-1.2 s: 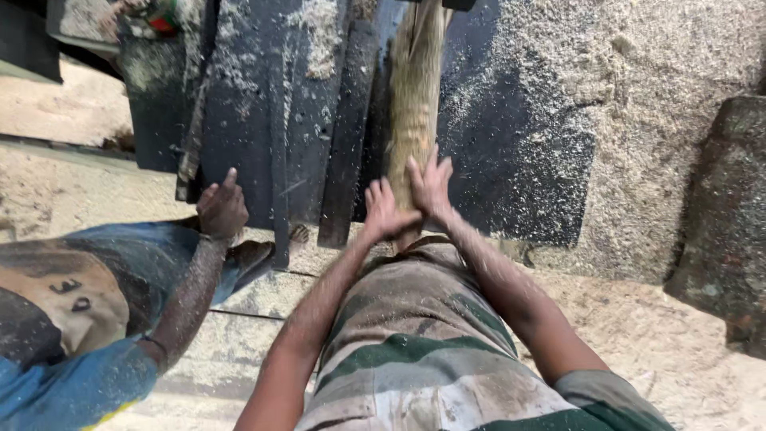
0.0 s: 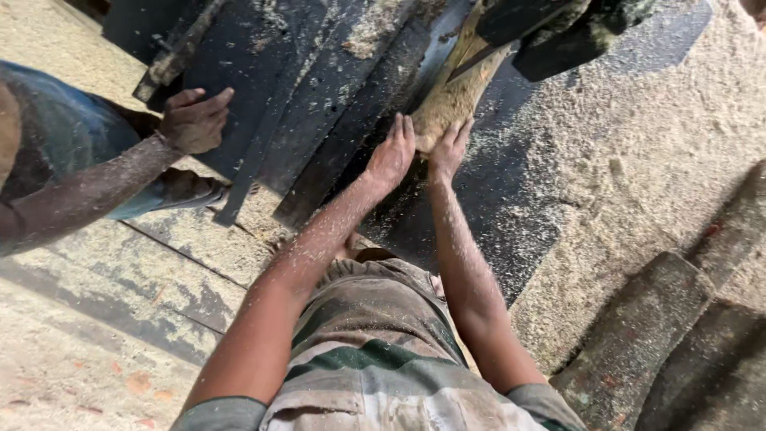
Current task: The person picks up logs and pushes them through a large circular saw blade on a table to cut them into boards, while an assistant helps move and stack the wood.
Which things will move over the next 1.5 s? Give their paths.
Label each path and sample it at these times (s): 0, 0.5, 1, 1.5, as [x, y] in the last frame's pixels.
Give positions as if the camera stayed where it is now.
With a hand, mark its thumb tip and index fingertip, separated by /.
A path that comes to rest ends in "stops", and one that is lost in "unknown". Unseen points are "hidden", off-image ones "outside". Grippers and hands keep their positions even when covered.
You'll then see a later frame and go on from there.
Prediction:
long pale wooden log: [461, 78] [449, 72] [447, 84] [396, 196]
dark metal saw fence: [270, 126] [270, 126] [203, 204] [285, 217]
left hand: [404, 144]/[406, 115] [278, 215]/[239, 187] [187, 306]/[181, 301] [255, 312]/[246, 313]
right hand: [461, 123]/[477, 116] [483, 60]/[496, 61] [383, 226]/[385, 217] [392, 208]/[437, 195]

